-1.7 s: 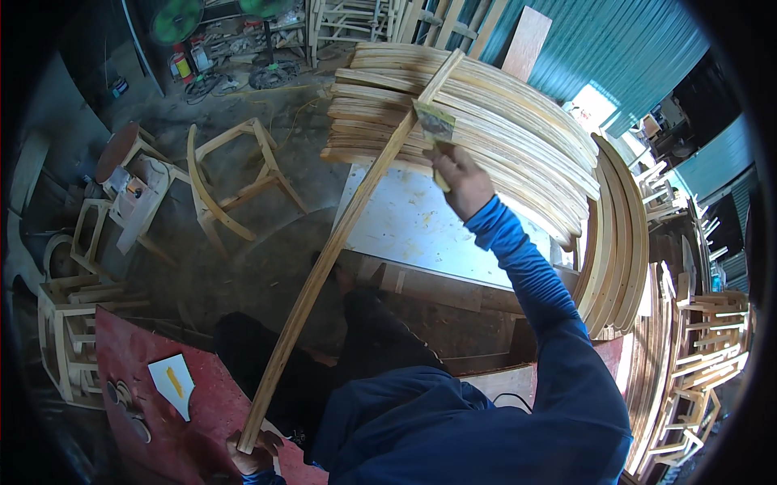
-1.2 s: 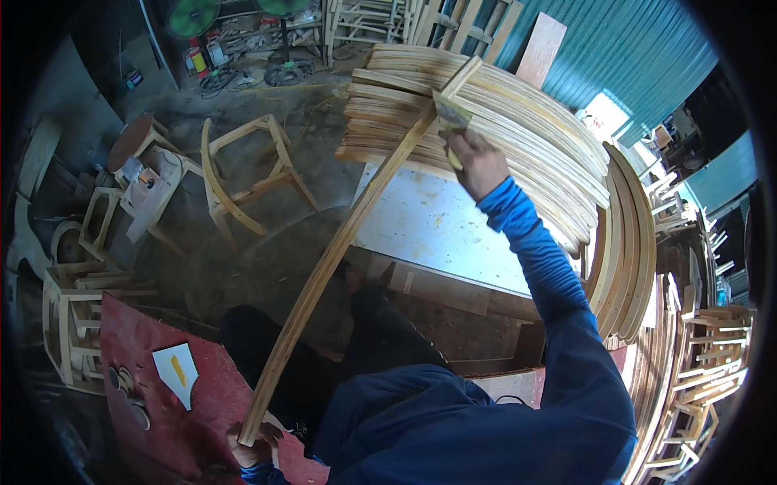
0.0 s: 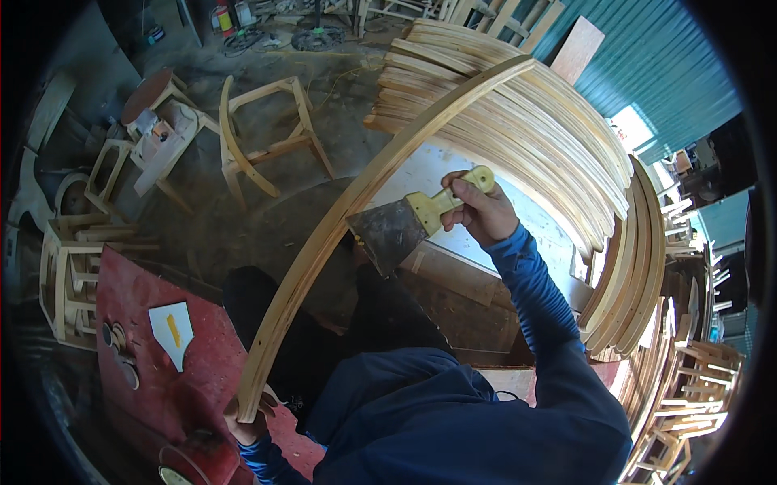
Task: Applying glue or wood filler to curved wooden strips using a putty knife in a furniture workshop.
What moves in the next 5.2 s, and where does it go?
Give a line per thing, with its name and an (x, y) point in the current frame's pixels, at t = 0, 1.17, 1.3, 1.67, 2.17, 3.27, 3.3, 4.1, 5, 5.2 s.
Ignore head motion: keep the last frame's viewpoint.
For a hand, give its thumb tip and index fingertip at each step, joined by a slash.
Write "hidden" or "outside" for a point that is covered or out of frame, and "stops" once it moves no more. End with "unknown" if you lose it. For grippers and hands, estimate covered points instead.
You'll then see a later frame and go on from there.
putty knife with yellow handle: (422, 213) (390, 282) (410, 265) (396, 275) (412, 256) (414, 207) (423, 192) (450, 150) (406, 276) (445, 186)
curved wooden strip: (344, 215) (345, 234) (346, 232) (349, 228) (354, 223) (355, 220) (357, 219) (365, 222) (363, 220) (363, 214)
left hand: (226, 404)/(260, 394) (222, 399)/(259, 400) (225, 400)/(262, 402) (224, 398)/(262, 398) (225, 400)/(261, 400) (226, 397)/(263, 401) (225, 397)/(263, 401) (225, 394)/(258, 404) stops
right hand: (455, 188)/(443, 185) (411, 318)/(392, 303) (424, 300)/(406, 281) (417, 315)/(396, 301) (425, 286)/(411, 264) (436, 192)/(428, 183) (448, 176)/(441, 168) (457, 179)/(442, 162) (436, 281)/(433, 265) (476, 178)/(470, 168)

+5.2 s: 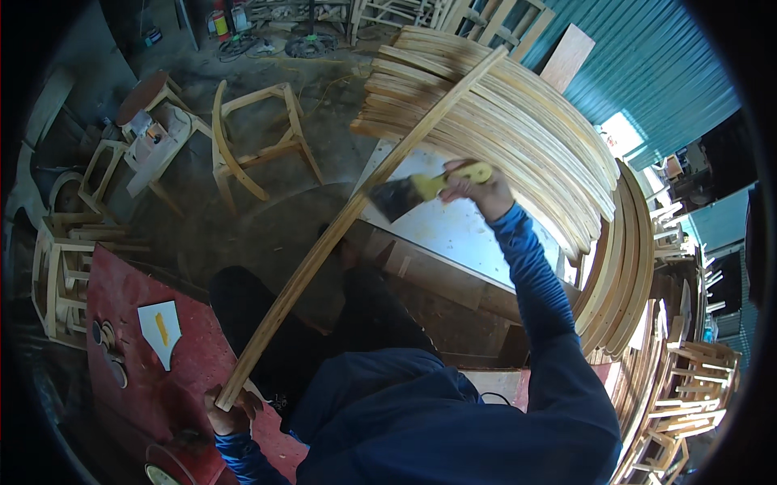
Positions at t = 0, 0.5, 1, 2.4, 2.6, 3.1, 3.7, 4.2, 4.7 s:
putty knife with yellow handle: (425, 188) (471, 87) (451, 123) (375, 267) (347, 296) (442, 255) (420, 233) (413, 215) (427, 213)
curved wooden strip: (347, 217) (293, 236) (286, 265) (220, 291) (321, 216) (243, 252) (122, 95) (192, 56) (241, 113)
left hand: (210, 386)/(240, 396) (215, 407)/(255, 406) (213, 397)/(257, 387) (227, 376)/(268, 375) (231, 384)/(267, 387) (245, 396)/(272, 376) (207, 344)/(218, 317) (229, 180)/(232, 176) (290, 192)/(291, 194)
right hand: (456, 179)/(450, 170) (469, 91)/(466, 78) (440, 130)/(430, 117) (381, 287)/(380, 272) (372, 307)/(367, 291) (488, 234)/(472, 232) (455, 205)/(442, 210) (428, 187)/(421, 192) (439, 186)/(430, 190)

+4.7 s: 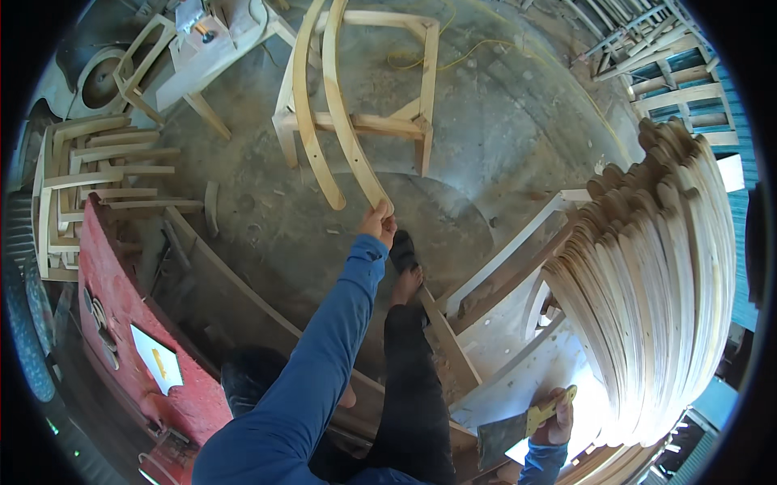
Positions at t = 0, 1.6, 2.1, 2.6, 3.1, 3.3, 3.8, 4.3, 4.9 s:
putty knife with yellow handle: (532, 421) (533, 422) (522, 409) (531, 433) (521, 476) (514, 474) (522, 467) (523, 471) outside
curved wooden strip: (334, 99) (309, 86) (296, 166) stops
curved wooden strip: hidden hidden hidden (680, 371) (666, 373) (665, 365) (676, 368) (674, 444) (597, 387)
left hand: (378, 203)/(378, 202) (341, 174)/(298, 169) (347, 183)/(306, 178) (588, 362)/(620, 335) (690, 284)/(701, 284) (680, 267)/(692, 265) (696, 293)/(708, 278) outside/(662, 468) (426, 453)/(429, 430)
right hand: (566, 397)/(555, 390) (566, 393)/(555, 390) (540, 394)/(542, 388) (571, 420)/(555, 415) (542, 479)/(536, 475) (532, 477)/(528, 474) (540, 471)/(534, 466) (542, 474)/(536, 468) outside/(527, 484)

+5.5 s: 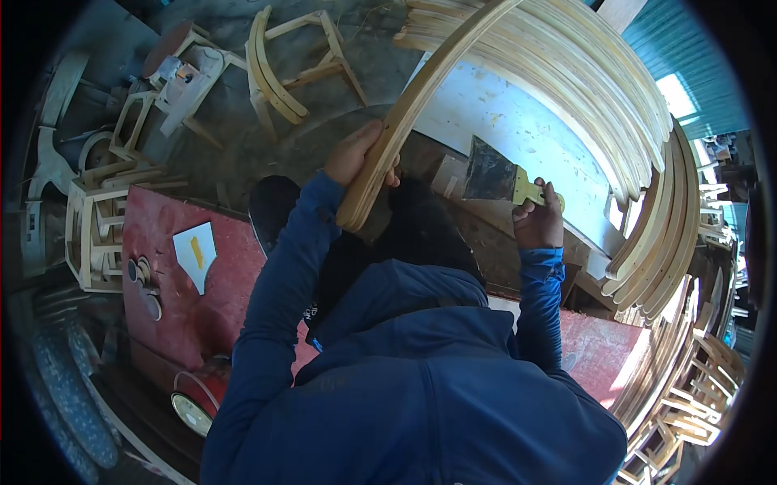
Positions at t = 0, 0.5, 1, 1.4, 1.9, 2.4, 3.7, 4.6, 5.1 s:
putty knife with yellow handle: (520, 186) (520, 185) (512, 187) (505, 182) (483, 170) (473, 200) (439, 244) (439, 246) (445, 239)
curved wooden strip: (427, 79) (439, 102) (442, 107) (446, 98) (453, 106) (448, 117) (439, 121) stops
left hand: (378, 124)/(400, 130) (402, 142)/(428, 148) (396, 164)/(423, 180) (392, 175)/(421, 183) (395, 185)/(428, 192) (394, 187)/(414, 209) (386, 183)/(416, 193) stops
right hand: (551, 185)/(538, 182) (550, 184)/(538, 180) (545, 182)/(531, 180) (539, 180)/(527, 174) (514, 176)/(504, 168) (502, 201)/(498, 193) (464, 272)/(456, 255) (473, 288)/(448, 263) (473, 283)/(454, 260)

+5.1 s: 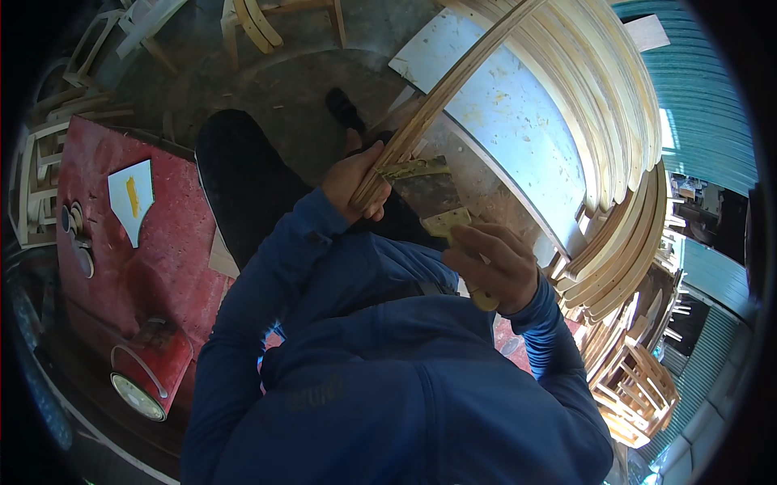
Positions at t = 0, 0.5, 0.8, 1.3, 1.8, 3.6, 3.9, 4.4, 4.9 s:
putty knife with yellow handle: (444, 223) (458, 222) (455, 227) (458, 209) (465, 209) (487, 170) (468, 194) (451, 217) (448, 225)
left hand: (374, 143)/(406, 159) (376, 144)/(409, 160) (374, 144)/(404, 159) (376, 144)/(404, 164) (377, 144)/(406, 161) (372, 142)/(390, 169) (372, 142)/(390, 171) (374, 147)/(400, 167) (376, 147)/(399, 169)
right hand: (466, 277)/(455, 252) (476, 283)/(460, 254) (475, 281)/(460, 252) (477, 268)/(463, 238) (476, 272)/(464, 243) (496, 192)/(494, 170) (481, 223)/(472, 196) (470, 268)/(459, 243) (468, 278)/(453, 254)

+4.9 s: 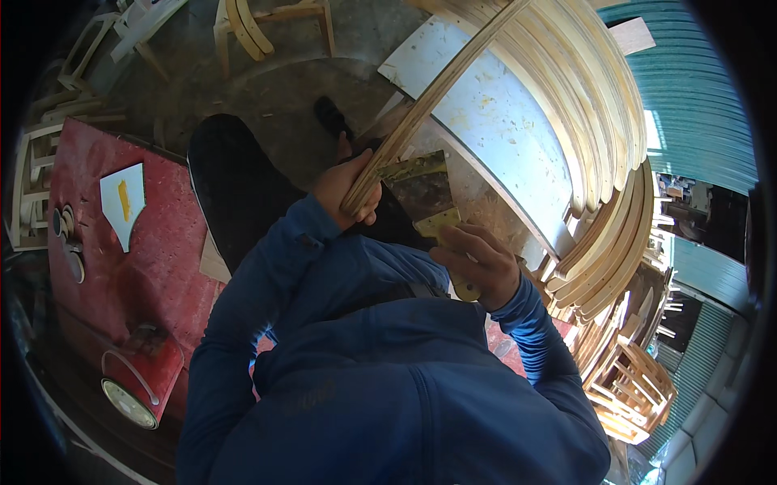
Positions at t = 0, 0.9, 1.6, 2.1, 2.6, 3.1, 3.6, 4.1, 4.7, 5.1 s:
putty knife with yellow handle: (437, 223) (479, 196) (463, 140) (459, 145) (409, 221) (455, 145) (416, 211) (541, 105) (538, 137) (537, 149)
curved wooden strip: (441, 85) (435, 85) (426, 85) (428, 85) (428, 86) (428, 84) (430, 84) (442, 66) (441, 60) (428, 73)
left hand: (365, 150)/(388, 171) (363, 149)/(392, 166) (360, 146)/(379, 170) (359, 146)/(379, 169) (361, 149)/(381, 174) (359, 146)/(381, 169) (359, 147)/(379, 170) (350, 146)/(382, 157) (349, 144)/(369, 167) (324, 170)/(348, 172)
right hand: (458, 274)/(443, 250) (503, 203)/(500, 189) (493, 124)/(488, 121) (486, 137)/(482, 129) (435, 263)/(418, 235) (485, 140)/(480, 131) (445, 214)/(440, 198) (563, 120)/(562, 113) (571, 160)/(557, 146) (568, 169)/(557, 154)

